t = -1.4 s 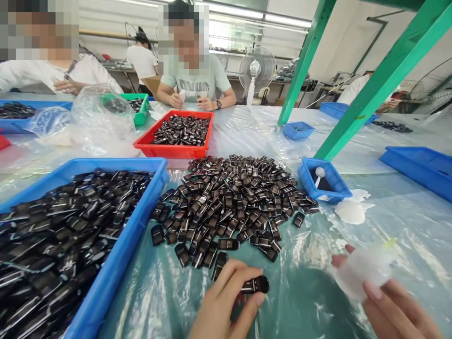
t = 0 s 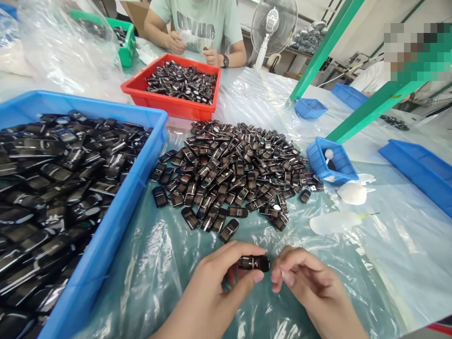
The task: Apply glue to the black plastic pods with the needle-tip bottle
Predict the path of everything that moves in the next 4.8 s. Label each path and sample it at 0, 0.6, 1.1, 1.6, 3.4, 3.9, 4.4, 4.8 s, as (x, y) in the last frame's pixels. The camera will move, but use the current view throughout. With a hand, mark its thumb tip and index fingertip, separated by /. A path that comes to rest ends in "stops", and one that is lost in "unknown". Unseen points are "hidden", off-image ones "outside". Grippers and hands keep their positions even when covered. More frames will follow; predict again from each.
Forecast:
translucent needle-tip glue bottle: (334, 222) (334, 222) (334, 222) (334, 222) hidden hidden (345, 328) (347, 329)
black plastic pod: (254, 263) (264, 278) (260, 292) hidden hidden hidden hidden hidden
black plastic pod: (190, 218) (190, 218) (190, 218) hidden (262, 285) (269, 295) (272, 301) (274, 305)
left hand: (258, 270)/(269, 258) (273, 286)/(282, 278) (245, 303)/(273, 278) (162, 237)/(187, 211) (262, 293)/(272, 271) (272, 308)/(279, 282) (280, 316)/(283, 292) (280, 319)/(286, 294)
right hand: (283, 268)/(279, 274) (285, 289)/(287, 285) (301, 311)/(283, 294) unknown

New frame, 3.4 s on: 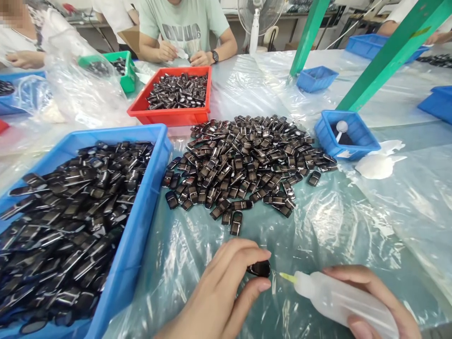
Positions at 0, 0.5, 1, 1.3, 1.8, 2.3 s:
black plastic pod: (259, 268) (265, 276) (267, 282) (269, 285) (274, 293) (273, 291)
left hand: (261, 275)/(270, 255) (270, 288)/(277, 266) (277, 295)/(281, 274) (277, 297)/(283, 275) (281, 304)/(287, 283) (283, 306)/(288, 282)

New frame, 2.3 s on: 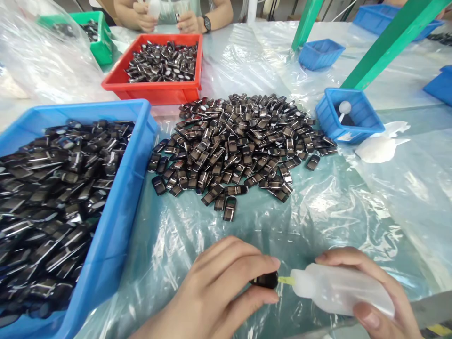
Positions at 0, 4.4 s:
translucent needle-tip glue bottle: (342, 290) (335, 189)
black plastic pod: (266, 280) (217, 228)
left hand: (276, 293)/(281, 269) (225, 232)/(234, 221)
right hand: (355, 302)/(322, 266) (255, 273)/(232, 274)

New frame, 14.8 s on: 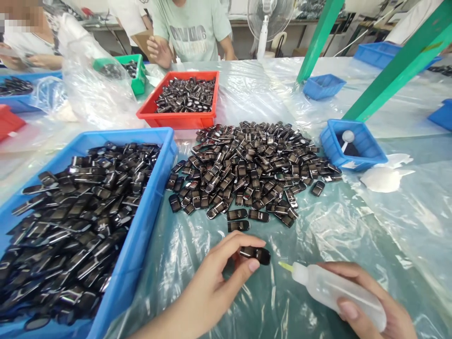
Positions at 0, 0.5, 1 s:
translucent needle-tip glue bottle: hidden (345, 240) (331, 244)
black plastic pod: (255, 254) (245, 240) (241, 238)
left hand: (256, 256)/(266, 246) (243, 237)/(256, 235) (237, 234)/(254, 239)

